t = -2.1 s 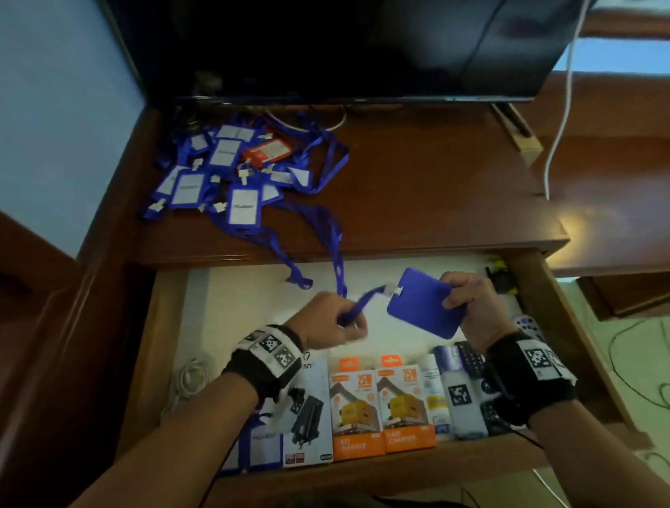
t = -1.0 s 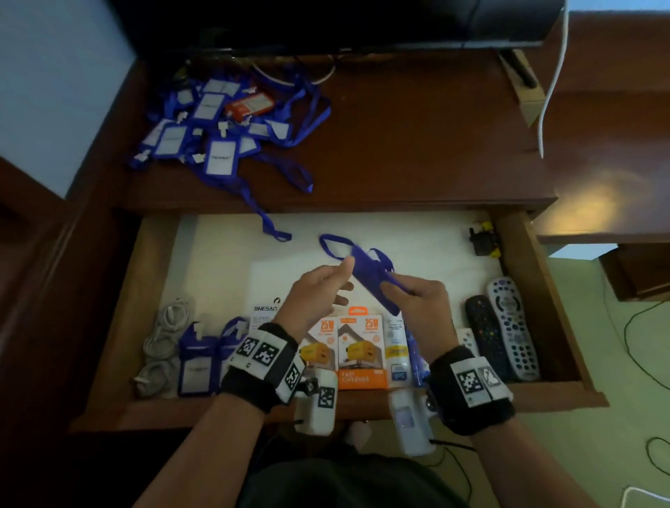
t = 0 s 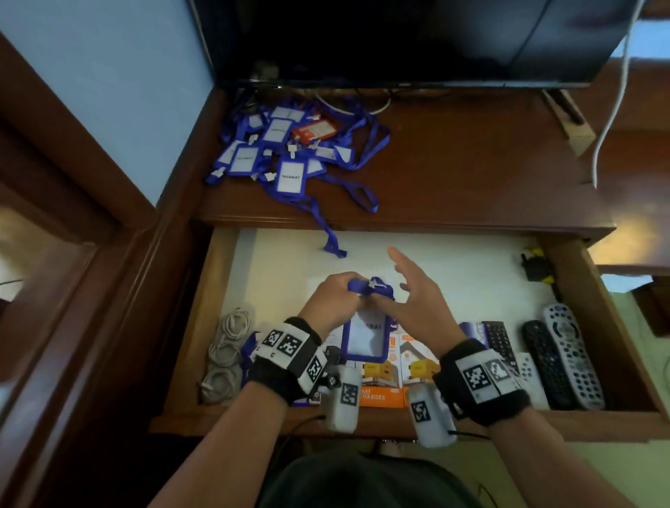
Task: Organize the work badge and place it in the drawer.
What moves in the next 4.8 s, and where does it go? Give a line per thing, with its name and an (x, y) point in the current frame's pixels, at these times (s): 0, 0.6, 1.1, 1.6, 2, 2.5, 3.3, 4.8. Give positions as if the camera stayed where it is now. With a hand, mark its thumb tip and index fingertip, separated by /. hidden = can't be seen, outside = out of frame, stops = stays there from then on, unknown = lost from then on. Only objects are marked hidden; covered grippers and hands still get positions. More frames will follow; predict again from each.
blue badge holder with lanyard: (367, 329) (366, 291) (380, 267) (385, 290) (385, 299) (377, 258) (384, 347) (407, 340)
left hand: (381, 302)/(379, 294) (362, 270)/(364, 256) (363, 249)/(361, 234) (361, 273)/(356, 269) (354, 288)/(352, 288) (351, 257)/(348, 255) (359, 326)/(359, 329) (368, 321)/(365, 325)
right hand: (372, 295)/(383, 251) (387, 262)/(375, 283) (381, 268)/(377, 286) (385, 280)/(384, 295) (382, 280)/(382, 285) (370, 283)/(372, 302) (382, 307)/(391, 318) (376, 307)/(392, 325)

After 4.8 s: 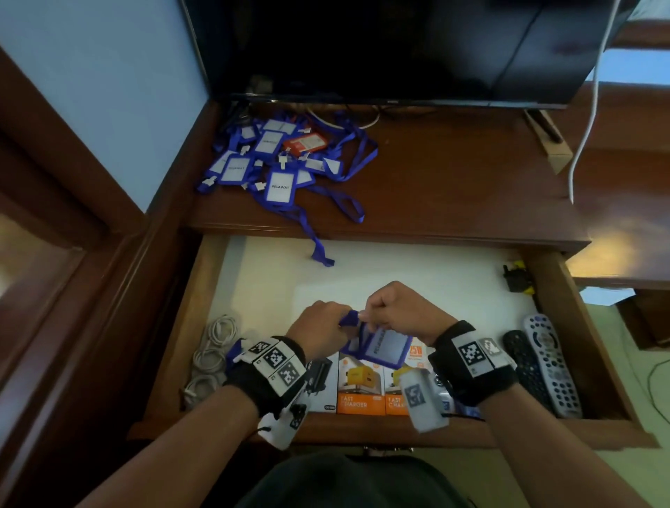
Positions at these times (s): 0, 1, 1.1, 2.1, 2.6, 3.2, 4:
blue badge holder with lanyard: (379, 344) (357, 305) (349, 294) (249, 337) (234, 382) (242, 389) (242, 383)
blue badge holder with lanyard: (280, 186) (280, 186) (280, 186) (280, 186) (279, 185) (290, 190) (340, 214)
left hand: (350, 328)/(347, 332) (327, 301)/(333, 300) (319, 298)/(330, 292) (233, 325)/(216, 330) (244, 356)/(233, 347) (252, 351)/(257, 334) (318, 229)/(329, 198)
right hand: (356, 314)/(371, 331) (347, 289)/(353, 301) (339, 290)/(342, 297) (290, 231)/(281, 228) (265, 189)/(307, 189) (278, 202)/(303, 203) (357, 214)/(343, 215)

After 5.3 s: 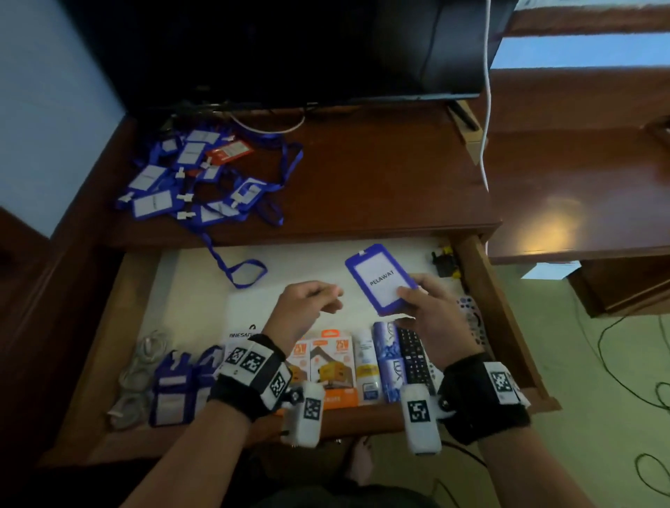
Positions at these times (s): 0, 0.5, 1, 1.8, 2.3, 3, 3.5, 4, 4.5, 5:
blue badge holder with lanyard: (381, 279) (317, 334) (290, 341) (266, 310) (269, 320) (247, 283) (246, 333) (248, 272) (232, 278) (249, 329)
left hand: (336, 285)/(342, 293) (310, 299)/(313, 288) (289, 302)/(291, 285) (263, 312)/(256, 281) (277, 330)/(276, 326) (258, 290)/(253, 292) (254, 329)/(258, 319) (248, 284)/(251, 271) (241, 282)/(239, 280) (257, 320)/(260, 317)
right hand: (396, 289)/(398, 284) (345, 290)/(347, 294) (295, 314)/(293, 304) (293, 287)/(295, 297) (298, 290)/(297, 299) (274, 298)/(267, 316) (281, 280)/(281, 292) (279, 295)/(278, 300) (248, 307)/(248, 322) (263, 300)/(264, 317)

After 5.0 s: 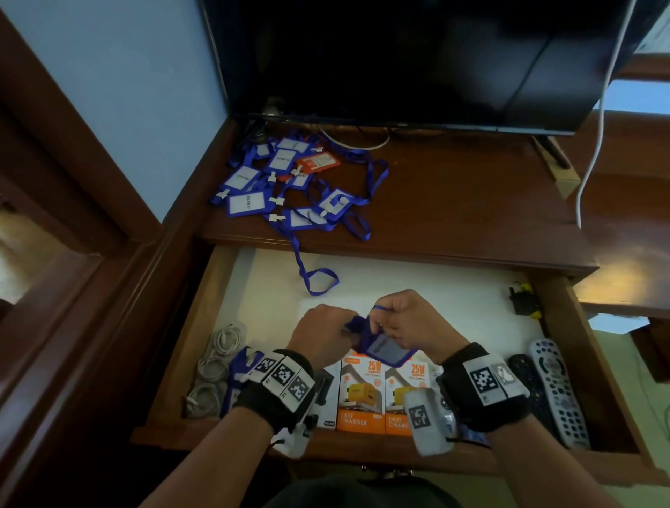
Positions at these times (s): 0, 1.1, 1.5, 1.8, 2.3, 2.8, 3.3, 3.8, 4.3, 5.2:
blue badge holder with lanyard: (383, 344) (374, 282) (286, 256) (266, 292) (254, 368) (245, 383) (243, 392) (246, 381) stops
blue badge holder with lanyard: (305, 218) (305, 218) (305, 218) (305, 218) (306, 217) (311, 224) (313, 229) (319, 215) (338, 228) (486, 195)
blue badge holder with lanyard: (247, 203) (247, 203) (247, 203) (247, 203) (247, 203) (247, 203) (247, 203) (247, 203) (257, 217) (270, 208)
left hand: (358, 332)/(359, 330) (348, 282)/(353, 280) (260, 257)/(267, 255) (255, 281)/(241, 292) (255, 354)/(245, 352) (257, 365)/(239, 356) (257, 374)/(247, 361) (273, 252)/(271, 233) (297, 233)/(306, 205) (324, 196)/(314, 172)
right hand: (373, 314)/(377, 331) (358, 288)/(351, 298) (325, 269)/(322, 277) (295, 221)/(295, 228) (283, 251)/(292, 212) (290, 239)/(297, 218) (308, 248)/(307, 229) (308, 219)/(315, 220) (330, 217)/(334, 226) (503, 161)/(492, 151)

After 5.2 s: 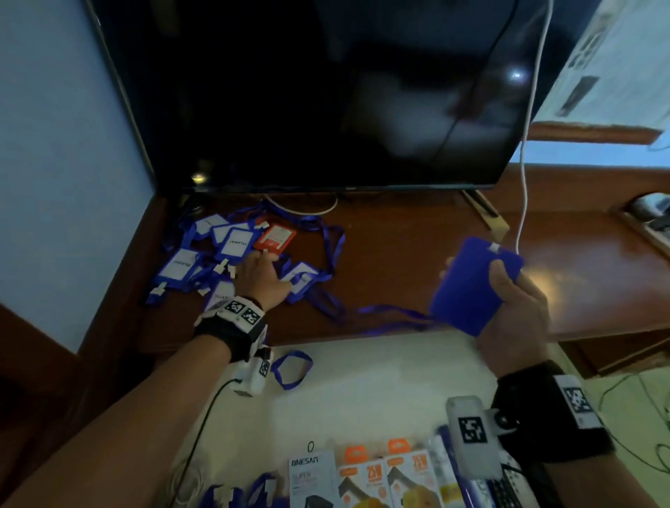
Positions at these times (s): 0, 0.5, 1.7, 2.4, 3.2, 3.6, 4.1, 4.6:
blue badge holder with lanyard: (474, 286) (533, 380) (433, 426) (403, 495) (401, 461) (403, 464) (402, 448) (395, 410)
left hand: (289, 284)/(274, 256) (482, 369)/(495, 314) (451, 408)/(403, 370) (425, 461)/(431, 452) (387, 429)/(383, 409) (369, 464)/(358, 427) (373, 470)/(374, 461) (366, 423)/(365, 426)
right hand: (495, 261)/(477, 247) (526, 346)/(508, 329) (436, 413)/(419, 389) (442, 432)/(440, 439) (409, 468)/(406, 473) (421, 446)/(434, 469) (413, 409)/(409, 424) (387, 446)/(393, 476)

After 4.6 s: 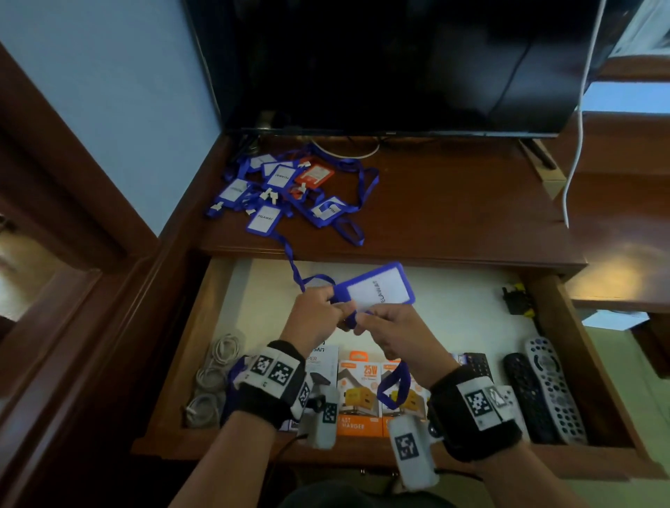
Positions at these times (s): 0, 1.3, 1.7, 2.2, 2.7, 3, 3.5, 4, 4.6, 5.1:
blue badge holder with lanyard: (374, 292) (341, 272) (356, 286) (374, 354) (368, 297) (328, 263) (281, 303) (267, 386) (268, 398) (274, 402)
blue badge holder with lanyard: (265, 219) (265, 219) (265, 219) (265, 219) (265, 219) (265, 219) (265, 219) (263, 218) (281, 229) (292, 237)
left hand: (351, 303)/(350, 307) (320, 292)/(327, 281) (336, 302)/(337, 308) (348, 337)/(348, 335) (337, 307)/(344, 291) (304, 284)/(309, 264) (254, 307)/(250, 307) (275, 353)/(266, 352) (284, 364)/(279, 360) (281, 379)/(277, 368)
right hand: (359, 313)/(359, 333) (339, 305)/(345, 330) (341, 305)/(345, 321) (368, 308)/(379, 322) (354, 287)/(365, 296) (323, 271)/(320, 277) (299, 248)/(293, 252) (251, 250)/(251, 219) (281, 255)/(272, 235) (293, 256)/(287, 246)

